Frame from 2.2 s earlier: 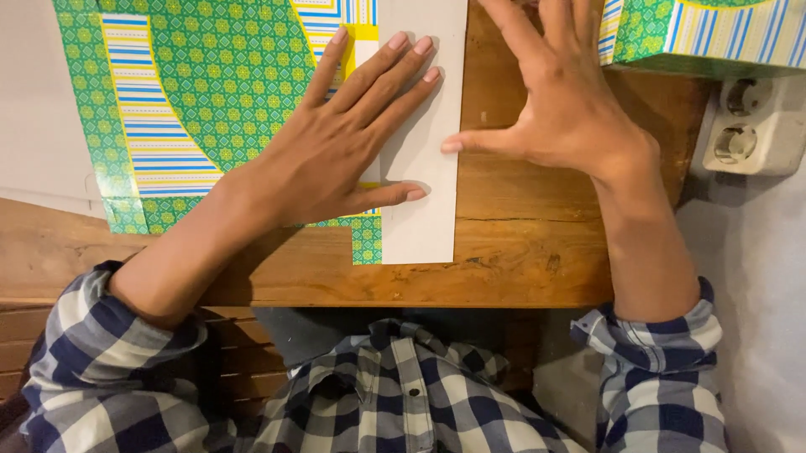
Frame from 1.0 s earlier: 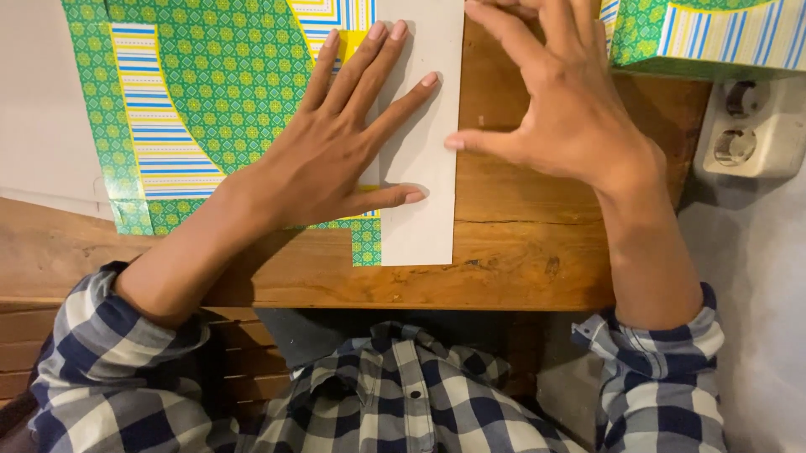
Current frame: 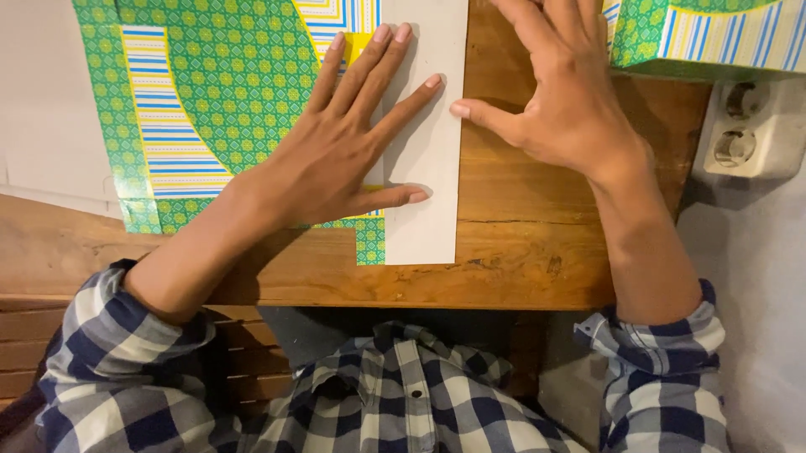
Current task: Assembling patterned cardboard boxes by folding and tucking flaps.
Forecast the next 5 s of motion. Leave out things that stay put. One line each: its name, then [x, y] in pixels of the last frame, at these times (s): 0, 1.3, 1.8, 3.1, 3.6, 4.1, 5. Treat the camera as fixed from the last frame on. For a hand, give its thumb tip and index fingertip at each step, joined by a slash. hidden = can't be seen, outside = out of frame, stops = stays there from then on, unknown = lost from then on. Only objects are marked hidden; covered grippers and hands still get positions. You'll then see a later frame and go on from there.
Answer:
green patterned cardboard box blank with white inside: [290, 111] [291, 130] [290, 130] [349, 210] [523, 313] [444, 164] [412, 160]
left hand: [435, 196]/[445, 78] [325, 78]/outside [331, 74]/outside [257, 256]/[271, 283] unknown
right hand: [452, 97]/outside [443, 216]/[371, 129] [460, 158]/[421, 147] [524, 319]/[538, 313] [457, 304]/[514, 239] [397, 305]/[422, 252] [474, 311]/[484, 272]

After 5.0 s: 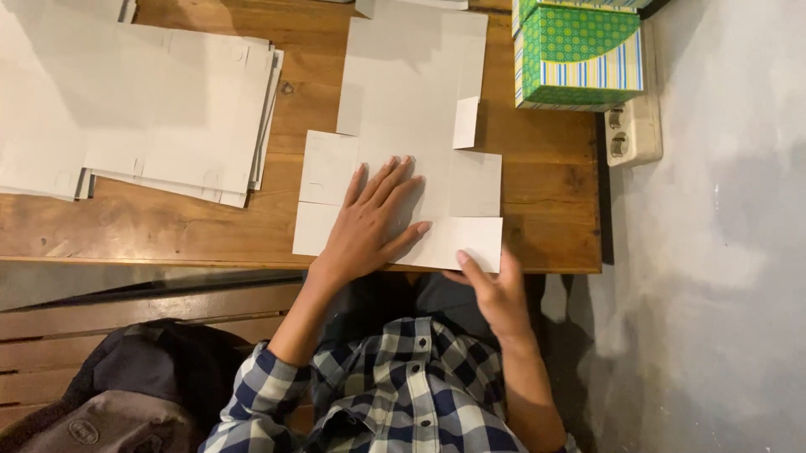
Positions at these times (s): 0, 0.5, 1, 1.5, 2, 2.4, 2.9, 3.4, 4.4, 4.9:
green patterned cardboard box blank with white inside: [405, 145] [401, 149] [397, 156] [395, 160] [396, 154] [393, 152] [393, 151] [395, 155] [390, 148] [393, 148]
left hand: [430, 227]/[420, 182] [438, 237]/[424, 185] [438, 253]/[434, 241] [422, 244]/[428, 219] [426, 255]/[437, 243] [435, 260]/[436, 243] [433, 259]/[436, 231] stops
right hand: [456, 254]/[463, 232] [493, 248]/[499, 234] [487, 247]/[458, 221] [433, 260]/[437, 217] [442, 256]/[447, 207] [438, 250]/[447, 206] [441, 222]/[448, 203] [444, 257]/[437, 215] [440, 215]/[443, 200] [442, 233]/[439, 197]

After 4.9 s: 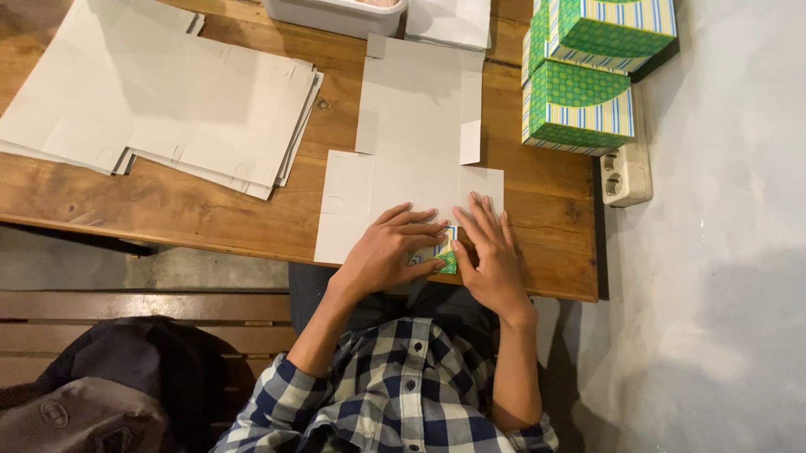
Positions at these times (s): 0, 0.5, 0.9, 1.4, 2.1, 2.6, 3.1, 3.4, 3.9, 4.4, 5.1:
left hand: [443, 268]/[444, 243] [445, 267]/[446, 241] [444, 264]/[445, 241] [442, 263]/[444, 241] [442, 262]/[444, 238] [361, 257]/[315, 226] [364, 263]/[337, 223] [390, 268]/[395, 237] [394, 266]/[398, 245] [383, 218]/[386, 195] [380, 261]/[389, 195]
right hand: [452, 241]/[452, 208] [453, 266]/[448, 220] [452, 255]/[451, 215] [456, 226]/[458, 205] [456, 254]/[447, 225] [456, 261]/[441, 228] [457, 268]/[440, 232] [441, 269]/[424, 228] [409, 263]/[407, 231] stops

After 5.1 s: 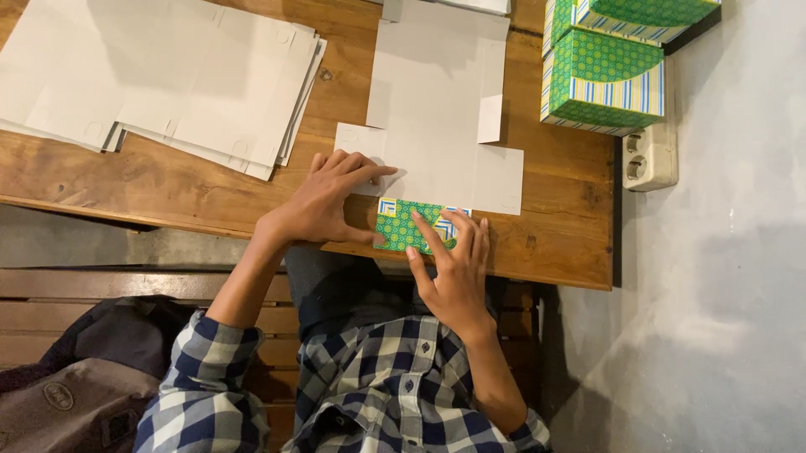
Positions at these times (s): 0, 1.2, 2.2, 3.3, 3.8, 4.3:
left hand: [382, 247]/[391, 176] [384, 212]/[391, 177] [385, 235]/[391, 182] [375, 262]/[386, 198] [358, 231]/[360, 199] [374, 195]/[353, 193]
right hand: [410, 249]/[411, 217] [411, 249]/[411, 218] [410, 249]/[412, 218] [471, 239]/[443, 198] [489, 238]/[499, 222] [488, 199]/[504, 213]

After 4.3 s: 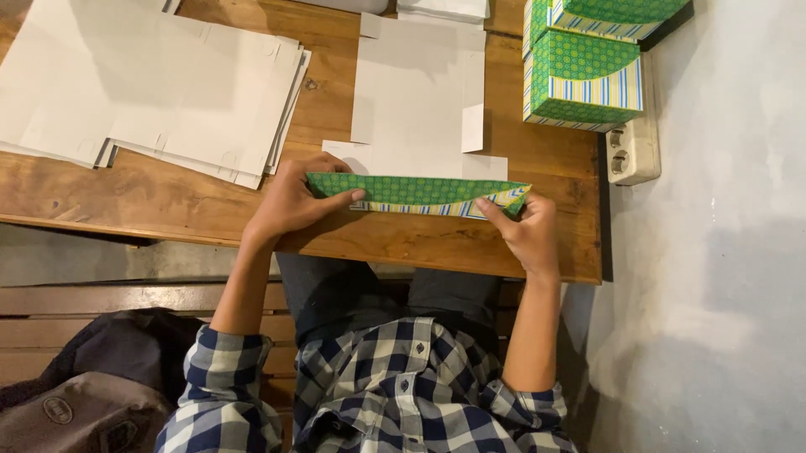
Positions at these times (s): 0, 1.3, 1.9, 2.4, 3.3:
left hand: [362, 198]/[342, 198] [446, 230]/[453, 204] [442, 241]/[440, 185] [441, 246]/[443, 197] [439, 211]/[445, 193]
right hand: [475, 199]/[491, 212] [477, 188]/[495, 219] [458, 207]/[454, 200] [455, 207]/[450, 202] [462, 202]/[489, 200]

